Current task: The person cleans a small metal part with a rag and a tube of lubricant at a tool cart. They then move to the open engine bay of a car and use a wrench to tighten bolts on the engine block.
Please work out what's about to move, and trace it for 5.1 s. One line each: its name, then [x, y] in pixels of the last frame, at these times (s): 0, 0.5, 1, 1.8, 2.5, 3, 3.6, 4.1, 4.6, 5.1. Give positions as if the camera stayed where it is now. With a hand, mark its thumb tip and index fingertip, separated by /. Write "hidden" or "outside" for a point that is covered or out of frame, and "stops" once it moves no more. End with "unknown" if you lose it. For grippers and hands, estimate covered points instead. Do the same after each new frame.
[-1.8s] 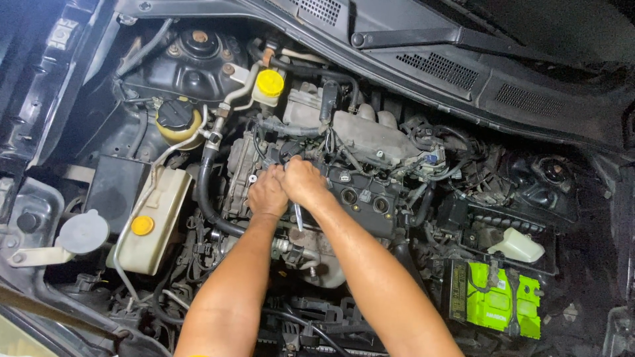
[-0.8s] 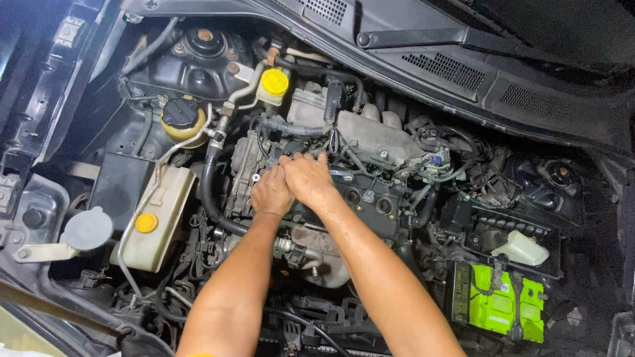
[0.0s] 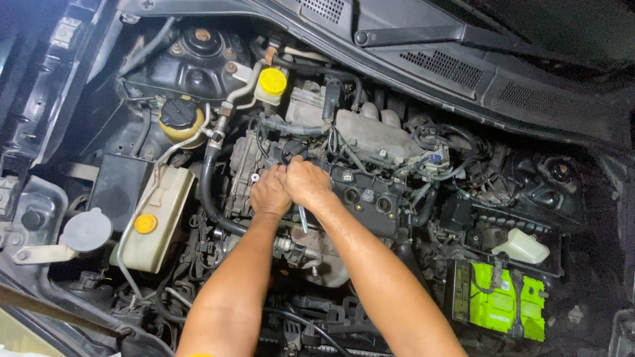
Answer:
chrome ratchet wrench with extension and socket: [301, 208] [294, 179] [294, 179] [306, 206] [291, 172] [307, 205] [311, 199] [306, 203] [291, 171] [294, 170]
right hand: [276, 172]/[294, 173] [285, 174]/[284, 172] [286, 183]/[285, 172] [276, 181]/[287, 171] [281, 185]/[290, 171] [278, 179]/[291, 176] [279, 180]/[294, 171] [277, 182]/[295, 175] [288, 178]/[294, 169] [282, 180]/[293, 171]

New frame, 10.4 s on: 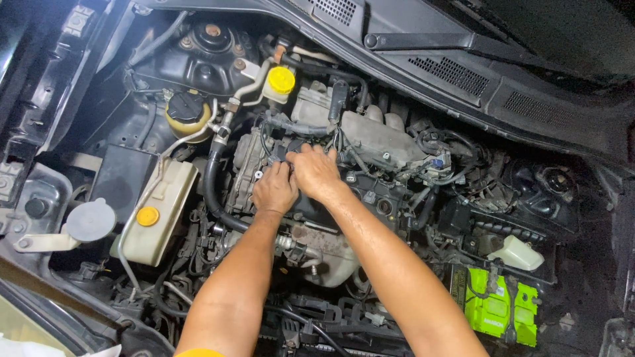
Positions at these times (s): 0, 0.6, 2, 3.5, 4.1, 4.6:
chrome ratchet wrench with extension and socket: [294, 170] [293, 169] [293, 171] outside outside outside
left hand: [293, 178]/[287, 177] [292, 179]/[287, 178] [294, 180]/[286, 176] outside outside outside
right hand: [294, 177]/[290, 161] [291, 176]/[289, 163] [297, 182]/[287, 172] outside outside outside

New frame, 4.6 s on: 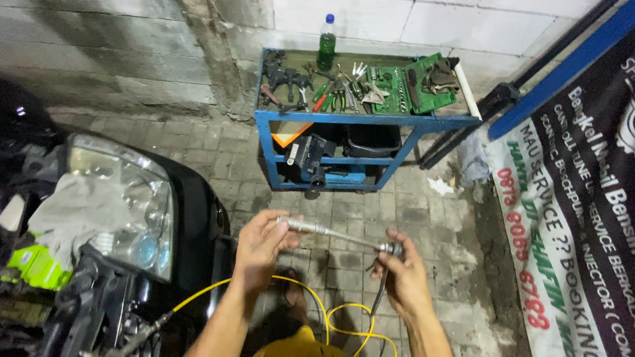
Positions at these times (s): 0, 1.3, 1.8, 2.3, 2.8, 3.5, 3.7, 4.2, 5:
chrome ratchet wrench with extension and socket: [345, 237] [429, 44] [398, 65] [388, 79] [389, 67] [389, 77] [386, 70] [386, 70] hidden
small dirty whitish rag: [374, 94] [374, 94] [385, 86] [379, 91] [368, 56] [386, 66] [382, 63] [381, 36] hidden
black ignition coil: [289, 107] [289, 107] [289, 107] [289, 107] [289, 107] [289, 107] [290, 103] [309, 64] [230, 214]
left hand: [286, 226]/[289, 218] [345, 57]/[348, 61] [394, 64]/[397, 65] [375, 85]/[375, 83] [364, 53]/[363, 60] [345, 78]/[341, 80] [301, 91]/[298, 96] [309, 38]/[311, 39] [233, 222]/[240, 229]
right hand: [379, 257]/[388, 233] [435, 39]/[433, 37] [389, 58]/[389, 63] [386, 81]/[390, 79] [385, 72]/[395, 66] [391, 63]/[398, 72] [384, 65]/[394, 69] [312, 59]/[309, 58] [224, 206]/[204, 197]

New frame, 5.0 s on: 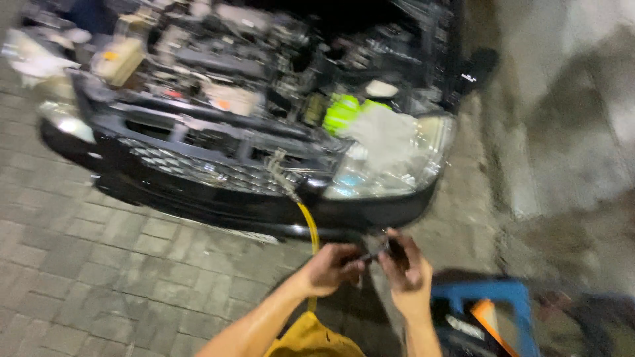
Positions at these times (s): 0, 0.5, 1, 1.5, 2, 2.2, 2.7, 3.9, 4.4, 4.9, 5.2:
black ignition coil: [374, 255] [250, 192] [215, 104] [163, 19] outside [191, 11] [201, 28] [203, 36] [195, 9] [201, 36] [202, 37]
left hand: [364, 265]/[356, 271] [211, 195]/[219, 186] [159, 92]/[169, 85] [115, 10]/[126, 11] [151, 11]/[152, 9] [164, 25]/[163, 21] [185, 40]/[187, 25] [182, 36]/[186, 26] stops
right hand: [382, 256]/[392, 235] [240, 178]/[251, 158] [202, 87]/[216, 73] outside outside [176, 2]/outside [187, 18]/[187, 14] [191, 23]/[191, 23] outside [187, 26]/[190, 25] [189, 24]/[193, 25]

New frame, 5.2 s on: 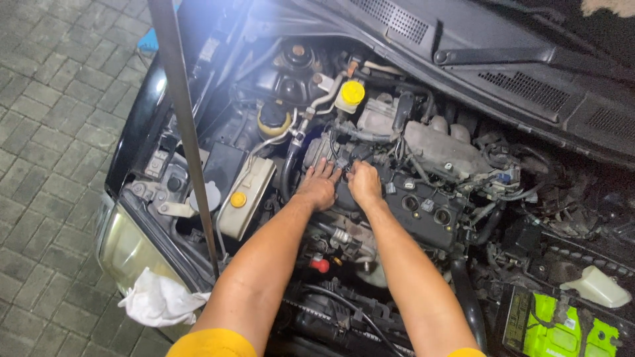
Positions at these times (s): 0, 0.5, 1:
black ignition coil: [349, 172] [372, 161] [428, 211]
right hand: [349, 174]/[352, 174] [378, 157]/[383, 157] [440, 210]/[446, 211]

